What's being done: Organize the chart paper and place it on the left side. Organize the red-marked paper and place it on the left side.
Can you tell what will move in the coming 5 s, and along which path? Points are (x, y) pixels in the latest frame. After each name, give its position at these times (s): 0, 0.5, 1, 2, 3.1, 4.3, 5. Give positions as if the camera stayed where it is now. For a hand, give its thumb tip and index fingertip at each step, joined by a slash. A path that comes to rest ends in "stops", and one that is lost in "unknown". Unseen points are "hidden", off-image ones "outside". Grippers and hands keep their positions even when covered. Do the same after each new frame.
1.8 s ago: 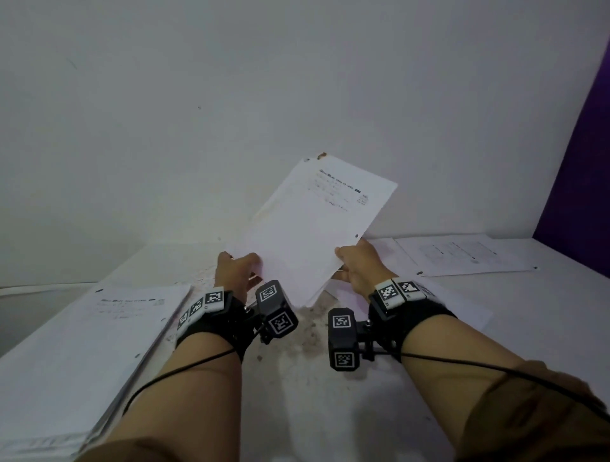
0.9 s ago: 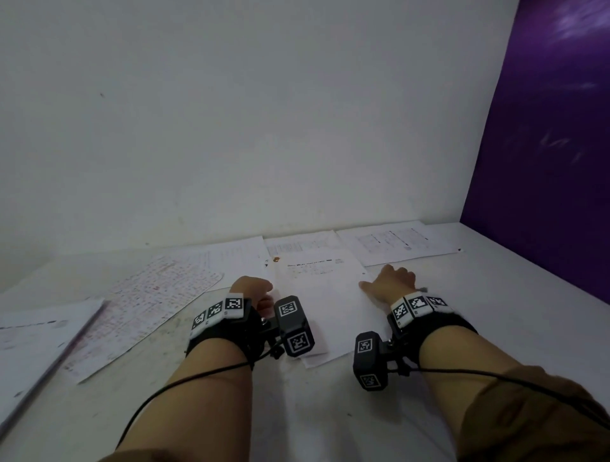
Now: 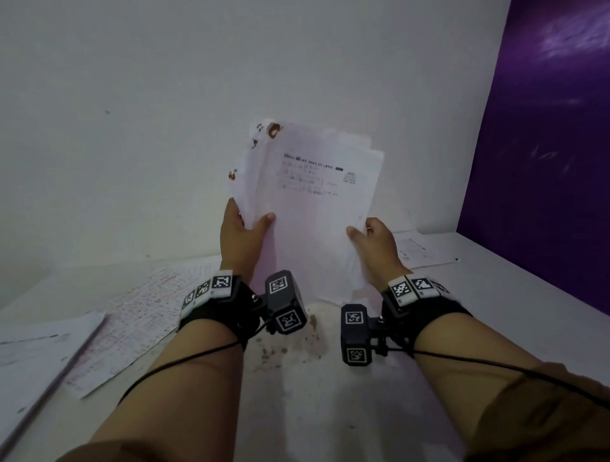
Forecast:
white printed sheets with stained corner: (307, 210) (308, 237) (294, 238) (45, 311) outside (67, 341) (67, 341)
red-marked paper: (138, 319) (138, 319) (138, 319) (138, 319) (138, 319) (218, 284) (252, 280)
left hand: (272, 213)/(253, 200) (279, 243)/(252, 240) (264, 256)/(247, 247) outside (66, 339)/(88, 331) (174, 288)/(170, 282) (212, 290)/(166, 290)
right hand: (348, 228)/(351, 228) (331, 233)/(335, 229) (320, 244)/(322, 238) (105, 299)/(90, 294) (124, 344)/(128, 345) (261, 272)/(285, 262) (330, 265)/(337, 262)

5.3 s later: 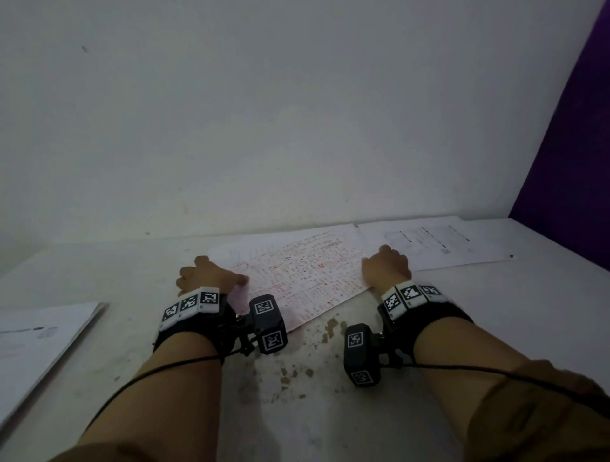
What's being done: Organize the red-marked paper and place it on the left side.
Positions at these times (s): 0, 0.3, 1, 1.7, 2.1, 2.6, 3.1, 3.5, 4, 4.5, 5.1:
red-marked paper: (297, 274) (318, 281) (290, 276) (335, 295) (348, 296) (346, 301) (306, 311) (253, 250) (195, 234) (176, 238) outside
white sheet with line diagrams: (434, 243) (434, 243) (450, 258) hidden hidden hidden hidden hidden hidden hidden hidden
faintly printed white sheet: (238, 248) (277, 243) (257, 210) (285, 259) hidden hidden hidden hidden hidden hidden hidden
left hand: (245, 276)/(203, 267) (263, 265)/(219, 263) (219, 250)/(205, 255) (279, 284)/(274, 284) (292, 294)/(272, 276) (290, 276)/(263, 273) (269, 300)/(253, 292) (213, 252)/(214, 241) (154, 212)/(106, 199) (112, 250)/(93, 237) outside
right hand: (369, 260)/(383, 254) (379, 264)/(391, 253) (379, 247)/(399, 254) (403, 264)/(440, 258) (416, 280)/(430, 280) (401, 283)/(398, 285) (351, 285)/(351, 282) (303, 237)/(301, 243) (236, 186)/(262, 193) (228, 224)/(227, 205) outside

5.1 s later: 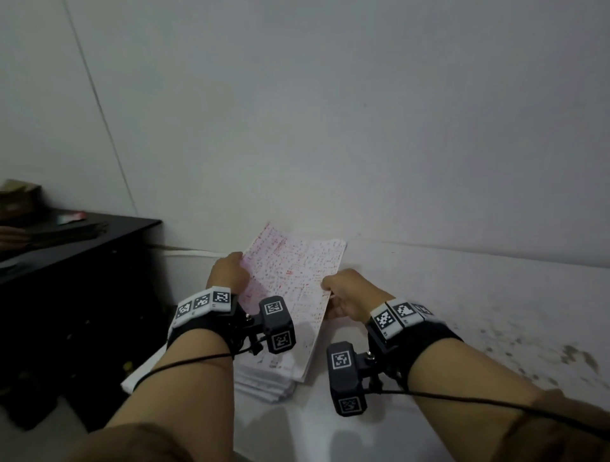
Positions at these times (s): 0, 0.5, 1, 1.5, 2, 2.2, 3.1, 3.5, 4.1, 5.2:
red-marked paper: (288, 291) (280, 313) (341, 320) (422, 280) (493, 226) (491, 245) (485, 240) (480, 236) (492, 257) (432, 244)
thick stack of white papers: (262, 383) (262, 383) (338, 394) (433, 384) hidden hidden hidden hidden hidden hidden
left hand: (241, 266)/(240, 254) (249, 298)/(227, 299) (303, 305)/(292, 300) (380, 265)/(379, 252) (458, 210)/(433, 195) (467, 217)/(425, 204) (474, 195)/(454, 170) (421, 223)/(370, 196) (481, 225)/(465, 189) (389, 261)/(372, 252)
right hand: (326, 292)/(317, 291) (337, 298)/(334, 299) (399, 299)/(401, 298) (467, 268)/(464, 275) (561, 201)/(562, 193) (547, 220)/(557, 219) (539, 206)/(533, 200) (580, 224)/(574, 214) (565, 220)/(564, 213) (473, 279)/(467, 268)

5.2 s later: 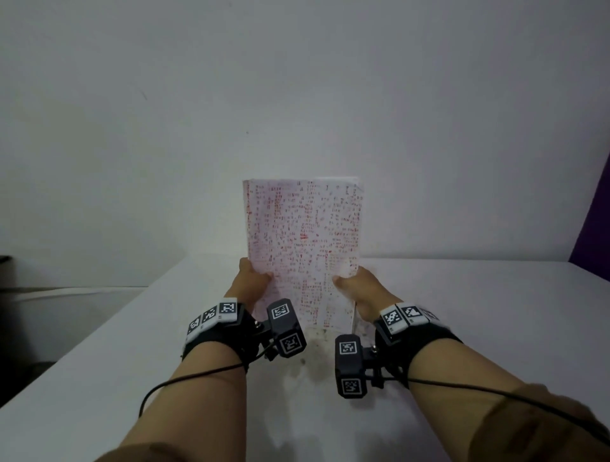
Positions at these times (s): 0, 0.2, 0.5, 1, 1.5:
red-marked paper: (303, 252) (296, 255) (251, 297) (226, 286) (228, 274)
left hand: (269, 271)/(256, 265) (259, 273)/(250, 269) (206, 300)/(203, 297) (213, 323)/(214, 297) (214, 311)/(216, 300)
right hand: (333, 278)/(331, 269) (328, 276)/(325, 266) (287, 310)/(279, 306) (255, 302)/(252, 296) (256, 290)/(252, 289)

